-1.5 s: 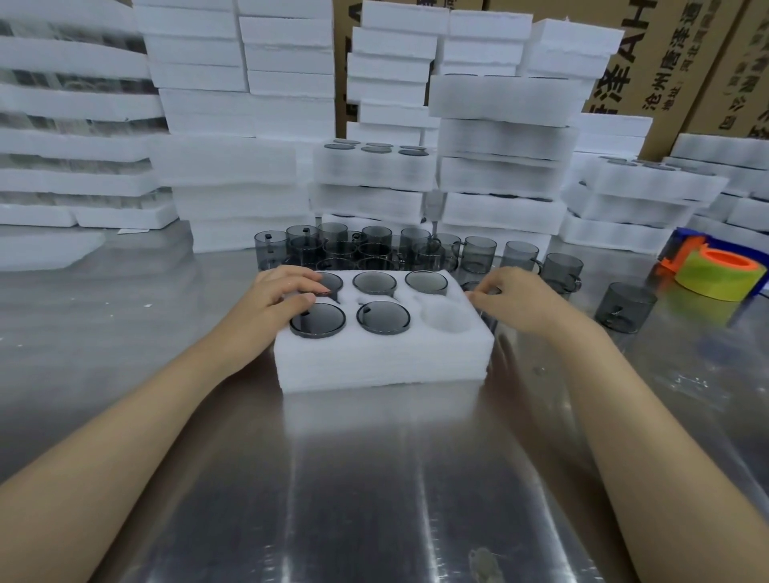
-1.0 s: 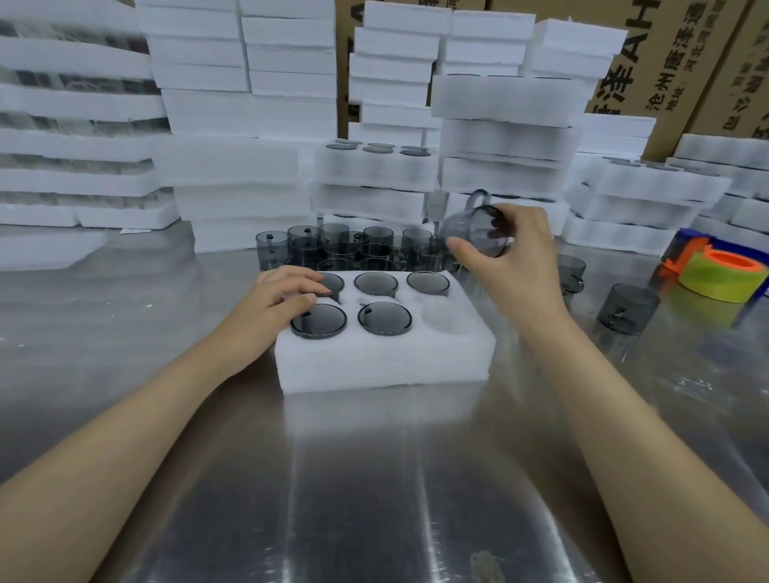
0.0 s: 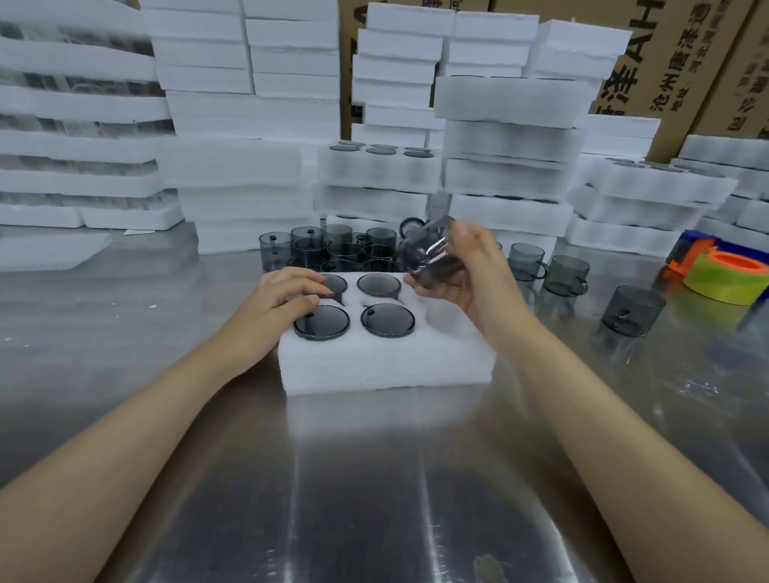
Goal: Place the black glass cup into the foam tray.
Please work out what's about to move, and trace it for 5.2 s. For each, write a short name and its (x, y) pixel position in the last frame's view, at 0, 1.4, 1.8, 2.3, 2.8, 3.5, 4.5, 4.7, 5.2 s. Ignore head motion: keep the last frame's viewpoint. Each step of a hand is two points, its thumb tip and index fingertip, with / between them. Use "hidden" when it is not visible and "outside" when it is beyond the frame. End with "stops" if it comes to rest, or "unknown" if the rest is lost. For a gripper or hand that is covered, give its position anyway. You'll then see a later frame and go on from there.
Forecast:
white foam tray: (387, 333) (387, 333) (387, 333) (387, 333) (387, 333) (388, 336) (374, 279) (368, 277) (365, 278)
black glass cup: (430, 251) (446, 308) (443, 311) (445, 315) (448, 323) (449, 325) (438, 307) (431, 305) (427, 309)
left hand: (316, 295)/(334, 295) (315, 295)/(335, 296) (314, 294)/(335, 296) (315, 295)/(334, 296) (318, 297)/(334, 291) (321, 296)/(332, 284) (306, 272)/(288, 272) (305, 274)/(290, 262) (318, 277)/(301, 258)
right hand: (448, 225)/(436, 231) (413, 276)/(406, 253) (420, 301)/(402, 290) (415, 309)/(401, 290) (399, 272)/(402, 289) (398, 270)/(390, 265) (434, 260)/(454, 248) (426, 277)/(448, 246) (416, 283)/(451, 240)

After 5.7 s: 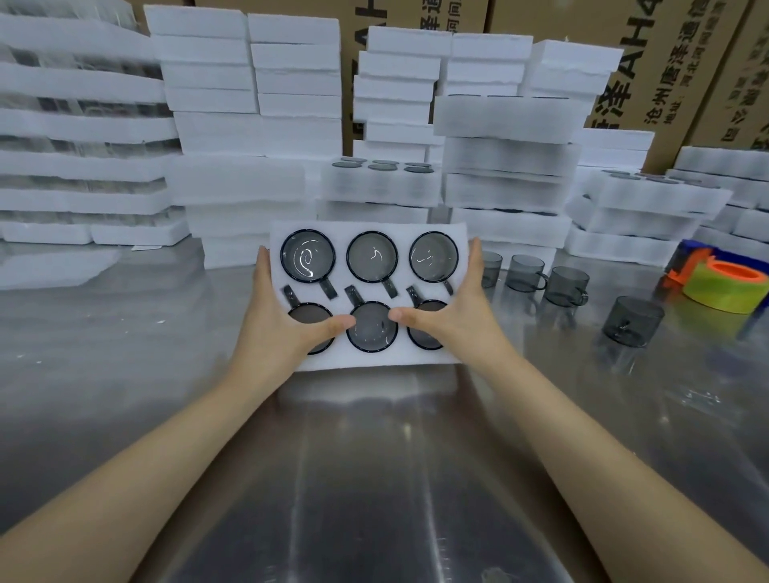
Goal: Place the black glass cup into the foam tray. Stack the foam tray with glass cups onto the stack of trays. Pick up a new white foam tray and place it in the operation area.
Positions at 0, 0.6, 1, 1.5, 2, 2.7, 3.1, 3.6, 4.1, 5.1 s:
white foam tray: (370, 295) (370, 293) (371, 295) (355, 276) (368, 214) (363, 149) (356, 147) (364, 151) stops
black glass cup: (430, 325) (431, 323) (431, 324) (421, 299) (433, 218) hidden hidden hidden hidden hidden
white foam tray: (236, 179) (236, 179) (236, 179) (236, 179) (236, 179) (236, 179) (236, 179) (233, 183) (211, 177) (400, 366)
black glass cup: (633, 321) (633, 321) (633, 321) (633, 321) (633, 321) (633, 321) (633, 321) (633, 321) (633, 321) (611, 316)
left hand: (359, 319)/(281, 239) (348, 324)/(299, 244) (346, 336)/(293, 243) (327, 331)/(309, 267) (252, 256)/(307, 263) (288, 278)/(326, 283) (294, 278)/(334, 289) (310, 285)/(342, 295) (266, 293)/(287, 287) (313, 308)/(317, 274)
right hand: (386, 312)/(473, 231) (405, 313)/(453, 237) (409, 334)/(438, 251) (406, 324)/(448, 222) (417, 264)/(435, 232) (402, 157)/(394, 131) (382, 153)/(366, 118) (273, 195)/(247, 166) (247, 245)/(263, 234) (579, 312)/(593, 306)

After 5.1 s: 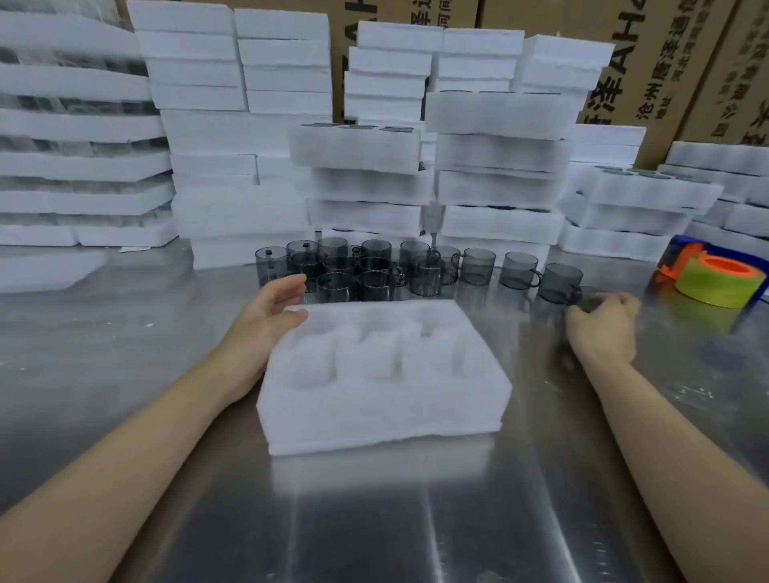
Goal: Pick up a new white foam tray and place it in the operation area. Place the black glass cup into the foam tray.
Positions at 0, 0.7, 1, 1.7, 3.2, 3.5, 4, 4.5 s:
black glass cup: (604, 313) (460, 240) (333, 276) (323, 287) (320, 308) (322, 312) (329, 318) (337, 311)
left hand: (305, 310)/(308, 275) (322, 312)/(318, 277) (331, 314)/(308, 256) (335, 314)/(316, 252) (303, 292)/(332, 295) (310, 299)/(334, 290) (313, 313)/(330, 293) (315, 303)/(313, 330)
right hand: (573, 310)/(587, 303) (441, 265)/(474, 220) (326, 312)/(330, 251) (339, 314)/(321, 258) (312, 318)/(327, 309) (318, 307)/(325, 309) (320, 317)/(332, 303) (551, 303)/(556, 284)

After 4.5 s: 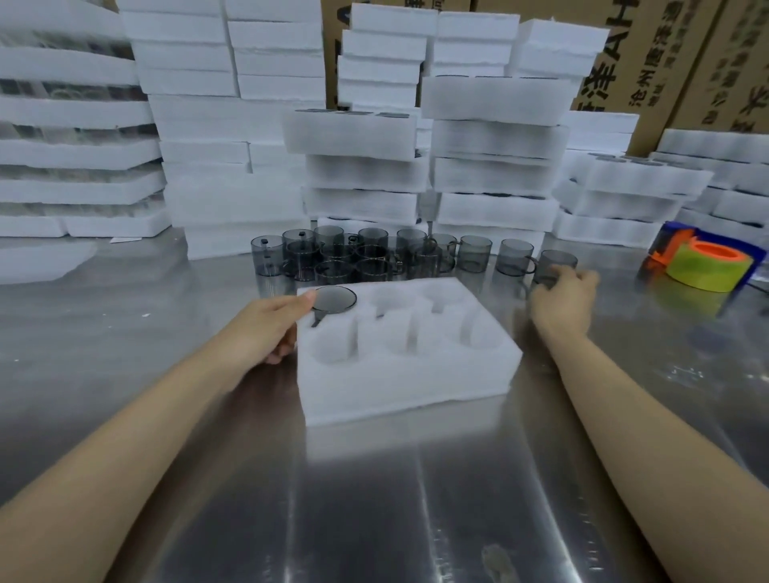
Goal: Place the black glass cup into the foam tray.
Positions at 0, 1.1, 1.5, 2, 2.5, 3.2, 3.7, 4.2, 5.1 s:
black glass cup: (555, 269) (399, 245) (404, 252) (402, 243) (404, 266) (401, 282) (394, 289) stops
left hand: (314, 289)/(313, 318) (314, 287)/(317, 319) (315, 286)/(322, 313) (316, 285)/(328, 308) (314, 287)/(323, 312) (314, 285)/(322, 310) (312, 285)/(326, 309) (315, 285)/(327, 304) (314, 287)/(316, 318)
right hand: (547, 288)/(551, 269) (377, 265)/(412, 204) (386, 282)/(400, 225) (374, 272)/(401, 216) (400, 250)/(413, 239) (378, 278)/(394, 250) (377, 285)/(387, 248) (380, 297)/(379, 271) (523, 280)/(523, 257)

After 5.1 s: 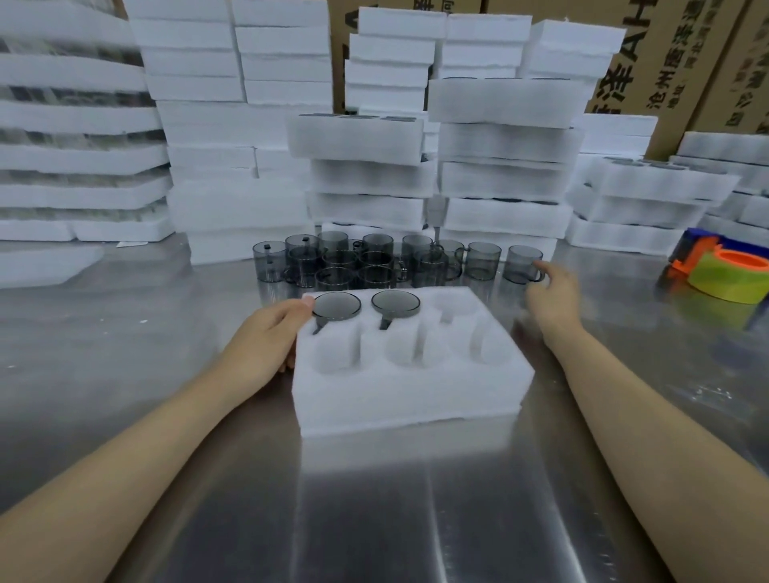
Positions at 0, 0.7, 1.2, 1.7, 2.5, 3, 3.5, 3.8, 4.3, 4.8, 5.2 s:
black glass cup: (523, 264) (522, 268) (525, 274) (520, 258) (457, 283) (454, 291) (452, 301) (450, 303) hidden hidden hidden
left hand: (311, 295)/(314, 327) (312, 294)/(315, 321) (310, 295)/(319, 320) (308, 291)/(324, 319) (310, 295)/(312, 324) (309, 295)/(313, 321) (309, 294)/(315, 320) (312, 293)/(317, 319) (318, 301)/(319, 319) (321, 301)/(330, 316) (337, 318)/(334, 311)
right hand: (534, 290)/(533, 264) (513, 289)/(516, 289) (524, 283)/(526, 266) (500, 267)/(537, 234) (446, 291)/(453, 239) (453, 294)/(441, 257) (445, 298)/(436, 283) (441, 302)/(436, 289) (414, 320)/(386, 303) (408, 327)/(385, 309) (401, 331)/(387, 292)

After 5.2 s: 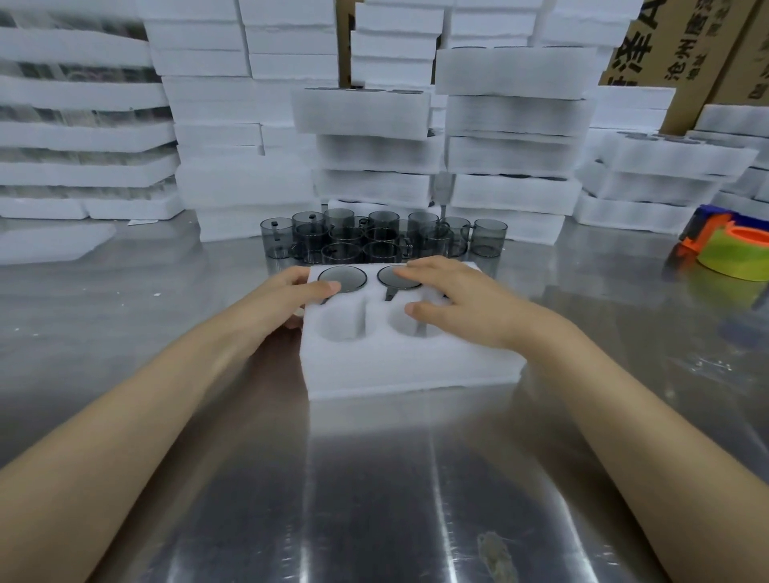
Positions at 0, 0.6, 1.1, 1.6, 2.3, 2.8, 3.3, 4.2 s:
black glass cup: (488, 238) (488, 238) (488, 238) (494, 242) (411, 226) (416, 240) (385, 257) (390, 245)
left hand: (344, 289)/(341, 285) (327, 282)/(362, 267) (327, 277)/(361, 262) (336, 284)/(361, 262) (333, 281)/(349, 255) (334, 280)/(351, 257) (365, 290)/(369, 224) (262, 282)/(258, 261)
right hand: (406, 303)/(392, 265) (512, 264)/(513, 244) (492, 256)/(495, 221) (498, 248)/(512, 240) (415, 253)/(438, 191) (409, 268)/(412, 212) (387, 279)/(379, 222) (380, 282)/(394, 209)

